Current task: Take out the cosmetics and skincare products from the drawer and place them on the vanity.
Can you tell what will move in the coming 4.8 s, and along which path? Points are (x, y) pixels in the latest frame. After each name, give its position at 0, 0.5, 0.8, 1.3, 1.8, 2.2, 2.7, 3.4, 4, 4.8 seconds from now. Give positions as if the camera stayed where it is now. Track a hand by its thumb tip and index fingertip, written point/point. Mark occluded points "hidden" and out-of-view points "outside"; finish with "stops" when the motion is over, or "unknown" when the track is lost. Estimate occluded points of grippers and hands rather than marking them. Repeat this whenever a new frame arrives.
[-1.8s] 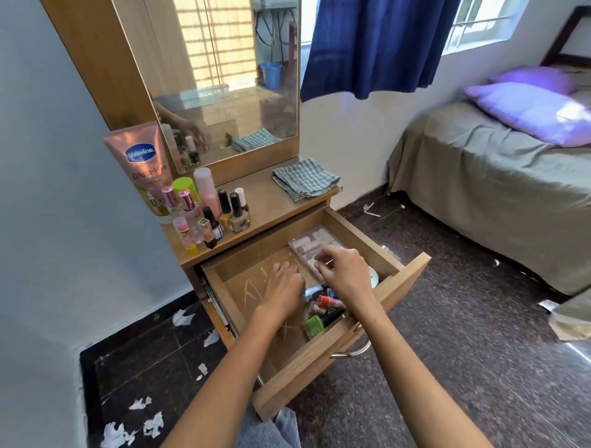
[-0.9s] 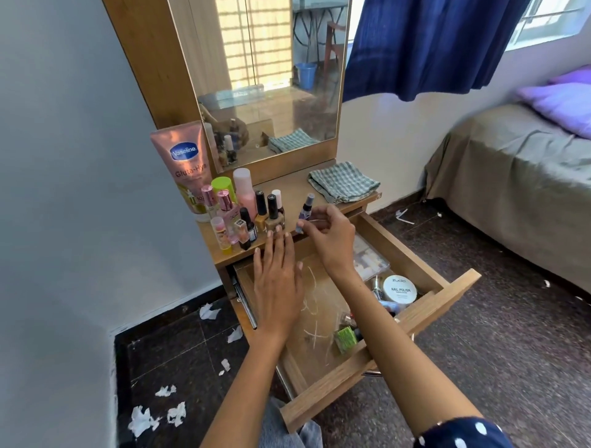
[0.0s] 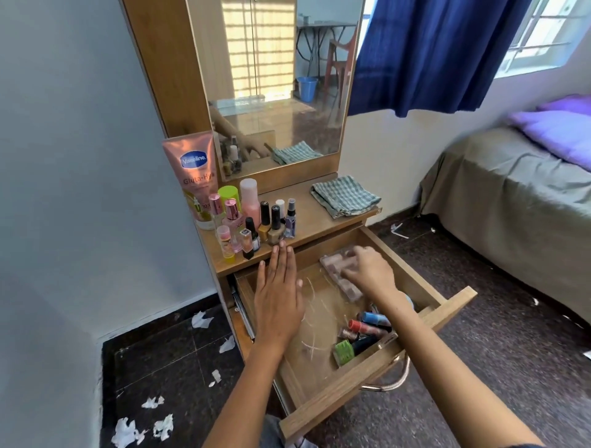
clear plastic cosmetic case: (341, 272) (342, 271) (329, 276) (330, 275) (324, 212) (320, 212) (312, 202) (306, 194) stops
right hand: (339, 267)/(349, 257) (326, 281)/(359, 253) (319, 298)/(341, 267) (318, 288)/(343, 256) (306, 224)/(342, 198) (322, 230)/(333, 221) (320, 246)/(311, 225) (292, 236)/(295, 226) (333, 275)/(329, 267) (354, 348)/(333, 332)

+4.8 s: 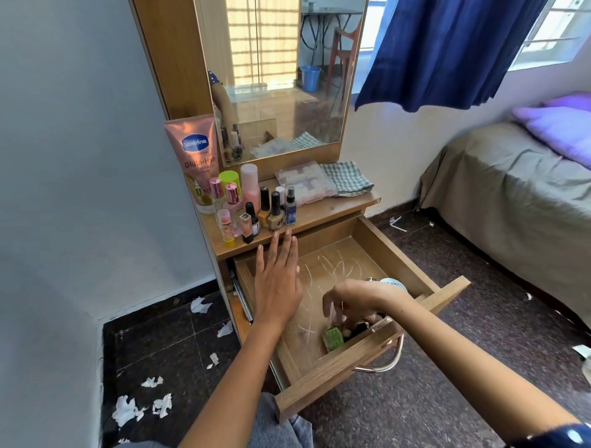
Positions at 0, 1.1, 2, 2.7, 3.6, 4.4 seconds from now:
green nail polish bottle: (336, 337) hidden (340, 338) (325, 265) (310, 201) (310, 201)
left hand: (295, 267)/(291, 235) (295, 265)/(290, 236) (294, 267)/(291, 234) (293, 267)/(292, 235) (294, 266)/(292, 237) (355, 320)/(352, 307)
right hand: (348, 332)/(328, 317) (300, 209)/(308, 195) (333, 331)/(325, 322) (321, 273)/(319, 261) (312, 212)/(319, 195) (351, 268)/(352, 267)

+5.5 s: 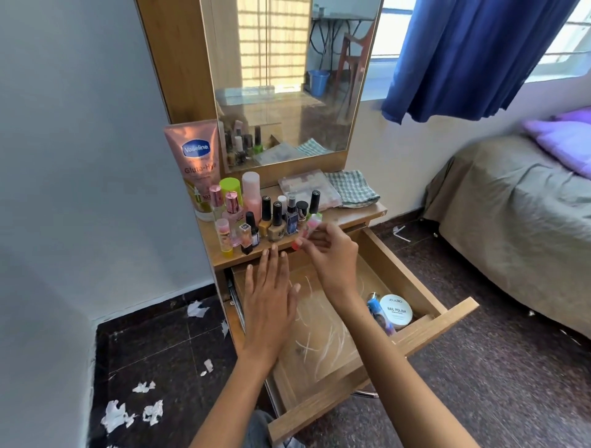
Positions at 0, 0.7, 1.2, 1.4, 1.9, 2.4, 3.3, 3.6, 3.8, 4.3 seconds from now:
coral pink lip balm tube: (306, 233) (265, 226) stops
dark maroon nail polish bottle: (365, 330) (365, 330) (365, 330) (365, 330) (347, 286) (328, 240) (288, 229) (285, 226) stops
left hand: (293, 283)/(279, 252) (293, 292)/(275, 256) (294, 290)/(287, 260) (307, 300)/(308, 277) (305, 295)/(307, 279) (294, 294)/(291, 262) (290, 283)/(273, 248) (292, 283)/(274, 249) (291, 284)/(274, 249) (342, 314)/(347, 290)
right hand: (295, 241)/(305, 232) (260, 239)/(268, 234) (292, 262)/(293, 259) (359, 305)/(354, 302) (357, 326)/(353, 316) (334, 249)/(332, 243) (282, 240)/(292, 230) (283, 236)/(288, 234) (282, 234)/(287, 233) (364, 275)/(361, 267)

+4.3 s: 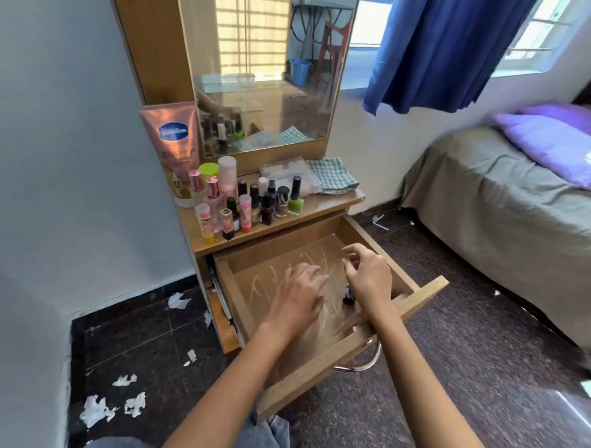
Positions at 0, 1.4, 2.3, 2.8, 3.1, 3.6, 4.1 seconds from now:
blue lip balm tube: hidden (320, 209) (307, 193) stops
small nail polish with dark cap: (349, 296) (349, 296) (349, 296) (347, 285) (332, 243) (329, 196) (318, 193)
left hand: (323, 295)/(328, 272) (310, 260)/(300, 223) (306, 251)/(291, 214) stops
right hand: (344, 258)/(342, 250) (317, 209)/(325, 202) (327, 213)/(326, 201) (339, 300)/(350, 276) (318, 248)/(329, 237) (318, 199)/(327, 197) (313, 208)/(319, 194)

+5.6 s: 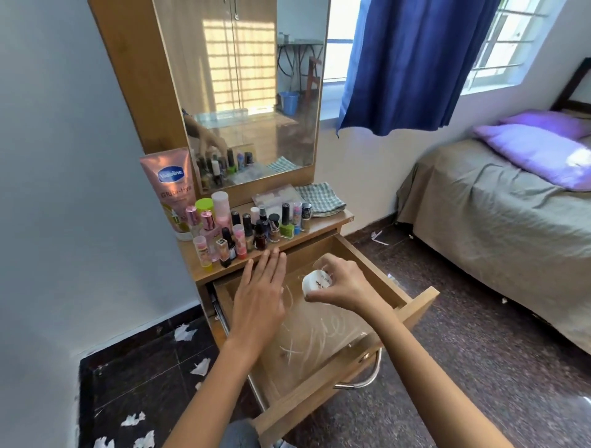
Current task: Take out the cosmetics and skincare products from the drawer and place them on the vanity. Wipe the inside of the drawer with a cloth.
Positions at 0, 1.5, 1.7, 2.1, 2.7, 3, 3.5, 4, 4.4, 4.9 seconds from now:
round white jar: (317, 284) (276, 200) stops
green checkered cloth: (320, 199) (320, 199) (320, 199) (320, 199) (334, 204) (335, 204) (336, 216) (298, 286) (287, 301) (300, 286)
left hand: (280, 286)/(281, 250) (308, 260)/(305, 226) (310, 261)/(308, 227) (312, 266)/(310, 233) (309, 266)/(308, 232) (307, 264)/(308, 230) (306, 261)/(309, 228) (250, 307)/(248, 277) (242, 339)/(235, 292) (238, 341)/(234, 295)
right hand: (305, 295)/(315, 269) (265, 204)/(281, 190) (293, 177)/(297, 183) (320, 217)/(312, 206) (317, 226)/(322, 218) (328, 219)/(320, 215) (346, 233)/(335, 229) (311, 284)/(299, 282) (266, 314)/(279, 289) (288, 309)/(289, 285)

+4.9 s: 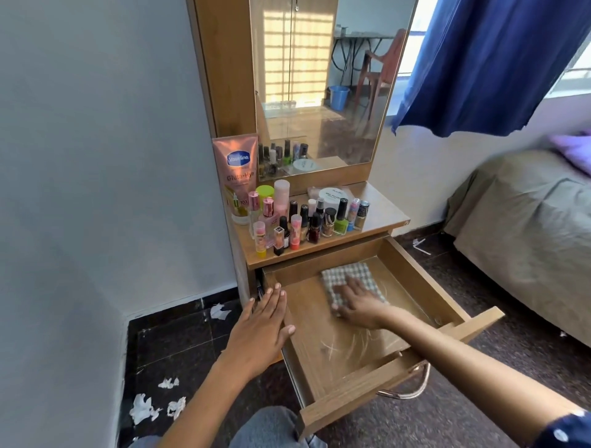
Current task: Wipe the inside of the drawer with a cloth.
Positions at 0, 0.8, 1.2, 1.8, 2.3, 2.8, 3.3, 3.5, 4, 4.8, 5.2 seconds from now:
green checkered cloth: (352, 285) (309, 291) (368, 276) (360, 281) (332, 287) (372, 271) (394, 310) (377, 304) (375, 327) (356, 344) (332, 356)
left hand: (292, 329)/(284, 284) (295, 318)/(285, 284) (296, 320)/(285, 284) (316, 300)/(299, 271) (313, 298)/(299, 271) (314, 301)/(299, 272) (312, 298)/(299, 275) (314, 297)/(300, 272) (306, 331)/(294, 293) stops
right hand: (332, 305)/(334, 281) (289, 316)/(284, 293) (357, 286)/(358, 267) (338, 303)/(350, 274) (316, 316)/(317, 285) (340, 289)/(364, 259) (357, 317)/(392, 299) (345, 311)/(367, 290) (354, 315)/(350, 305) (346, 324)/(336, 330) (315, 340)/(310, 349)

